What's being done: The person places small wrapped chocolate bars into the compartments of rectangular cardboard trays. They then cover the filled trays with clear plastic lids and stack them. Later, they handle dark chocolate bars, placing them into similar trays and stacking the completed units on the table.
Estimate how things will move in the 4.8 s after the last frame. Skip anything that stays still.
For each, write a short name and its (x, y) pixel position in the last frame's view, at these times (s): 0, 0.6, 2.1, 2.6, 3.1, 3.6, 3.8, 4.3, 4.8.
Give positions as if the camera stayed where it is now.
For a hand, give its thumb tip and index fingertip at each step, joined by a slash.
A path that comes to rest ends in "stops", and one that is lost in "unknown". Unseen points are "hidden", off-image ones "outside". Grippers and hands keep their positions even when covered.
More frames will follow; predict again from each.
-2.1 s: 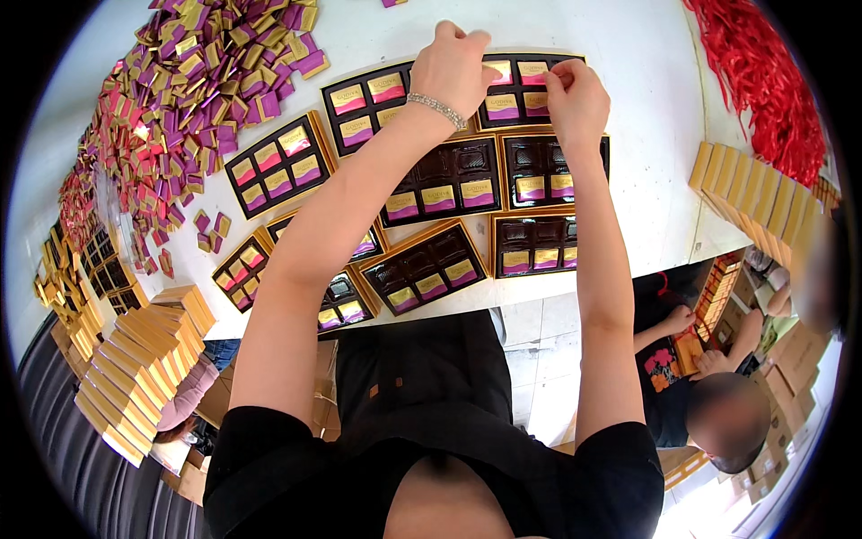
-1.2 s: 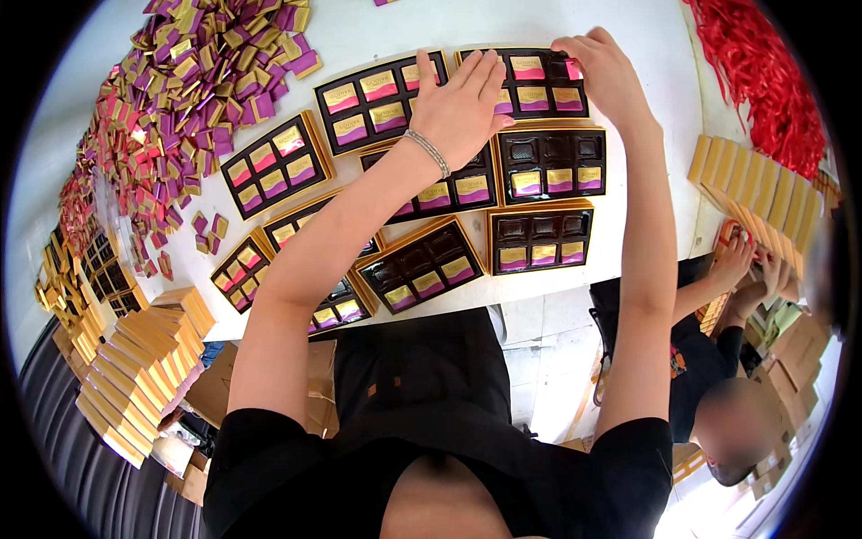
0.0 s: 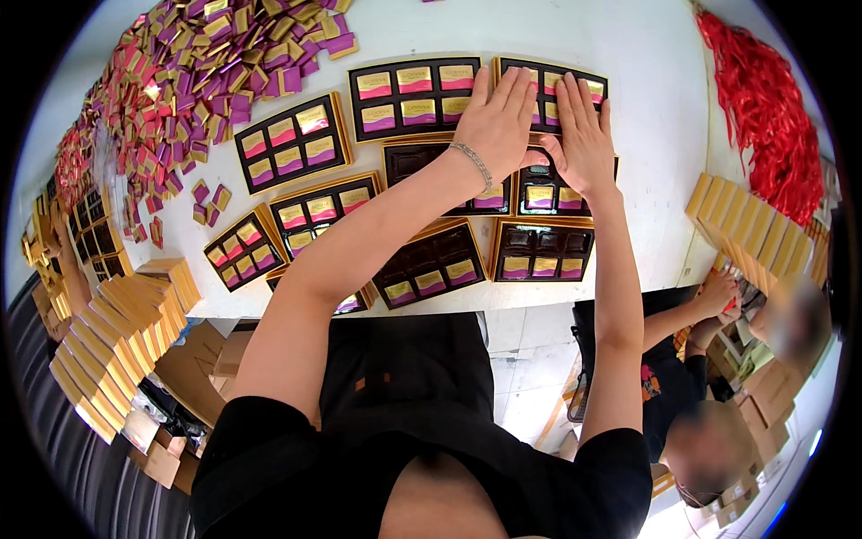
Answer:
pink and gold wrapped chocolate: hidden hidden (176, 132) (348, 264) (309, 280) stops
left hand: (539, 154)/(529, 84) (548, 137)/(529, 68) (181, 167)/(155, 162) (297, 299)/(289, 285) (322, 317)/(302, 287) (342, 311)/(312, 276) (344, 316)/(313, 281) (175, 185)/(166, 172) (178, 213)/(166, 187)
right hand: (533, 133)/(560, 80) (551, 127)/(570, 78) (167, 126)/(161, 119) (355, 262)/(356, 251) (321, 291)/(311, 271) (334, 319)/(325, 269) (333, 322)/(330, 271) (181, 183)/(170, 179) (196, 168)/(197, 157)

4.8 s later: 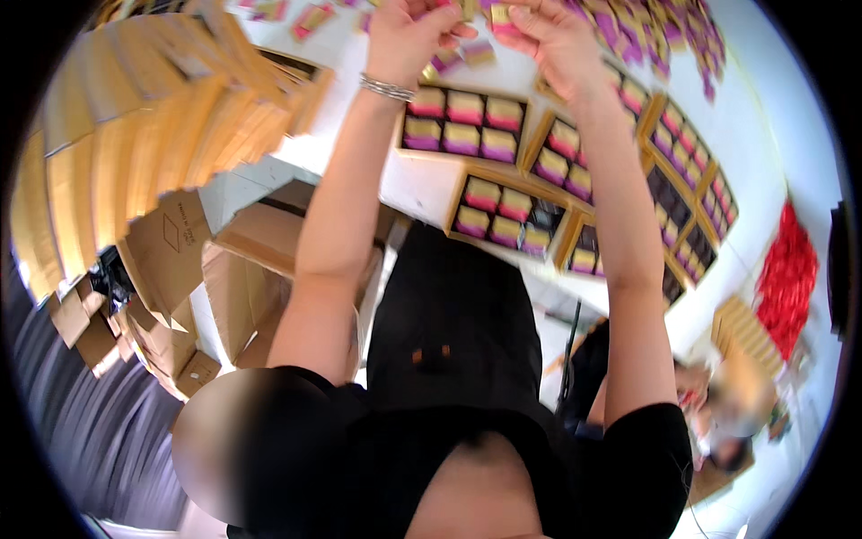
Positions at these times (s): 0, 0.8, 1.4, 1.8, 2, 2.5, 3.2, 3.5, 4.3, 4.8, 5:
pink and gold wrapped chocolate: (451, 8) (548, 207) (548, 213) stops
pink and gold wrapped chocolate: (502, 18) (584, 236) stops
pink and gold wrapped chocolate: hidden hidden hidden hidden hidden (511, 9) (656, 175) hidden hidden hidden hidden
pink and gold wrapped chocolate: hidden hidden hidden hidden hidden (560, 28) (667, 189) hidden hidden hidden hidden
left hand: (457, 20)/outside (542, 207)/(538, 198) (536, 263)/(553, 215) (408, 3)/outside outside (494, 12)/outside (653, 167)/(662, 158) (634, 207)/(653, 174) (391, 10)/outside (382, 23)/(362, 14) (399, 23)/(374, 13)
right hand: (517, 12)/(509, 2) (572, 241)/(585, 223) (546, 256)/(582, 221) (536, 67)/(515, 42) (456, 2)/outside (568, 23)/(549, 11) (670, 182)/(670, 174) (643, 199)/(666, 182) (612, 95)/(622, 60) outside outside

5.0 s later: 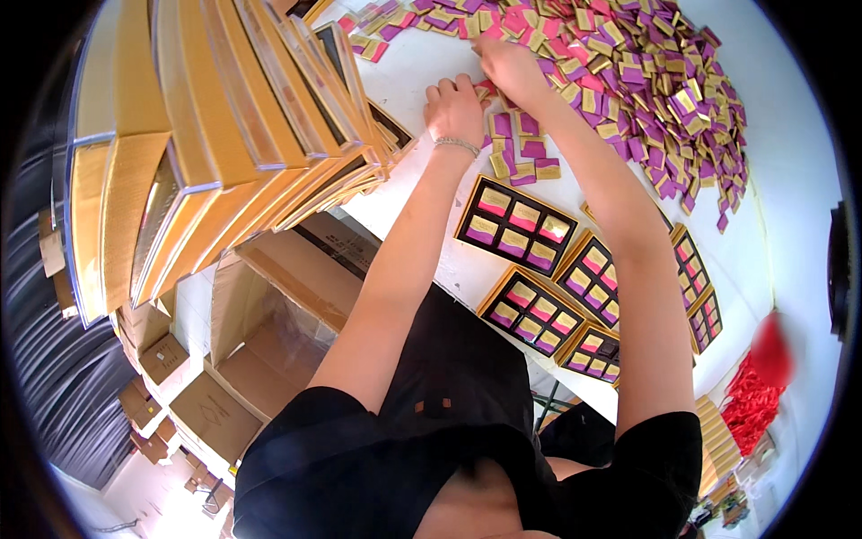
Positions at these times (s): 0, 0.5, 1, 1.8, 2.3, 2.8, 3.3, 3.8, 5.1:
pink and gold wrapped chocolate: hidden (450, 76) (675, 326) hidden hidden hidden hidden hidden hidden
pink and gold wrapped chocolate: (481, 43) (713, 256) (686, 345) hidden hidden hidden hidden hidden hidden
pink and gold wrapped chocolate: hidden hidden hidden hidden hidden hidden (663, 197) (679, 357) (684, 359)
pink and gold wrapped chocolate: hidden hidden hidden hidden hidden hidden (703, 213) (686, 385) hidden
pink and gold wrapped chocolate: hidden hidden hidden hidden hidden hidden (618, 216) hidden (686, 359)
left hand: (485, 105)/(466, 87) (460, 80)/(435, 61) (680, 327)/(676, 320) (648, 352)/(667, 320) (472, 101)/(449, 80) (476, 104)/(458, 92) (639, 176)/(648, 196) (678, 347)/(677, 338) (689, 350)/(683, 342)
right hand: (487, 60)/(483, 47) (717, 257)/(720, 239) (686, 342)/(688, 341) (649, 345)/(675, 333) (636, 206)/(638, 191) (493, 47)/(491, 25) (711, 222)/(707, 198) (682, 389)/(685, 389) (667, 371)/(682, 354)

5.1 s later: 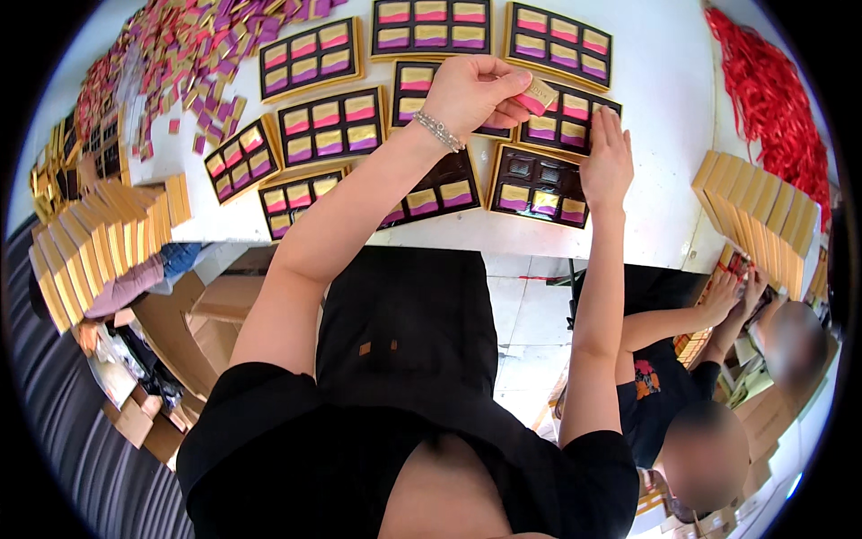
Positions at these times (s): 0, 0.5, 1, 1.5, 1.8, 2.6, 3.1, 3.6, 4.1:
pink and gold wrapped chocolate: (535, 96) (414, 169) stops
pink and gold wrapped chocolate: hidden hidden hidden hidden hidden (206, 22) (561, 173) (527, 176) (596, 182)
pink and gold wrapped chocolate: hidden hidden hidden hidden hidden hidden (350, 104) (499, 153) (537, 167)
left hand: (527, 82)/(523, 84) (422, 173)/(414, 163) (249, 143)/(238, 120) (188, 87)/(180, 85) (204, 65)/(194, 67) (219, 68)/(202, 67) (347, 110)/(343, 90) (511, 153)/(512, 149) (534, 178)/(524, 160)
right hand: (602, 147)/(599, 112) (611, 153)/(608, 111) (404, 191)/(390, 152) (209, 45)/(201, 43) (201, 57)/(191, 41) (199, 20)/(196, 16) (566, 165)/(564, 154) (536, 183)/(543, 154) (598, 187)/(604, 181)

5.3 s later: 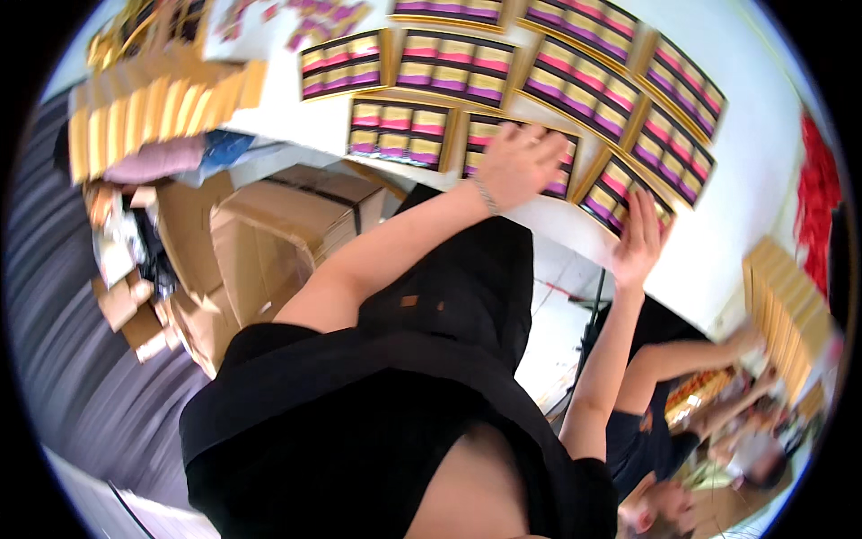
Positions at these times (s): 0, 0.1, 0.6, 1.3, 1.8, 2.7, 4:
clear plastic lid: hidden hidden hidden (332, 263) (249, 261) (377, 131) (382, 135)
left hand: (557, 174)/(563, 150) (554, 175)/(562, 148) (584, 190)/(583, 155) (356, 271)/(350, 259) (244, 289)/(243, 288) (335, 117)/(359, 107) (301, 269)/(297, 275)
right hand: (634, 217)/(634, 193) (631, 214)/(632, 190) (630, 208)/(639, 182) (369, 257)/(357, 239) (268, 316)/(238, 262) (427, 171)/(409, 101) (430, 164)/(413, 102)

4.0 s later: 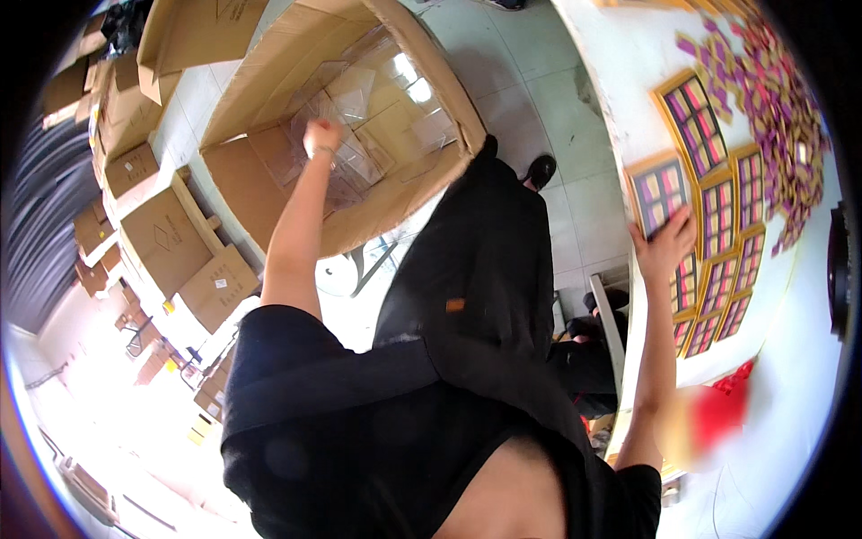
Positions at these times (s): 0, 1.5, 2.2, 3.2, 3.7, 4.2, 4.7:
gold six-compartment chocolate tray: (661, 197) (660, 192) (747, 337) (746, 362) stops
gold six-compartment chocolate tray: (734, 315) (734, 315) (734, 315) (730, 322) (730, 327) (722, 341) (727, 340)
clear plastic lid: (661, 195) (660, 190) (747, 337) (746, 362) stops
bunch of clear plastic lids: (334, 135) (366, 141) (791, 267) (788, 308) stops
clear plastic lid: hidden hidden hidden (689, 386) (686, 364) (721, 345) (726, 339)
left hand: (339, 124)/(326, 124) (288, 176)/(315, 142) (800, 238)/(791, 230) (723, 297)/(746, 310) (728, 294)/(749, 323) (719, 313)/(744, 337) (721, 321)/(755, 335)
right hand: (634, 222)/(686, 204) (635, 228)/(687, 206) (730, 340)/(745, 356) (684, 392)/(690, 395) (670, 373)/(704, 374) (706, 345)/(731, 359) (714, 329)/(735, 344)

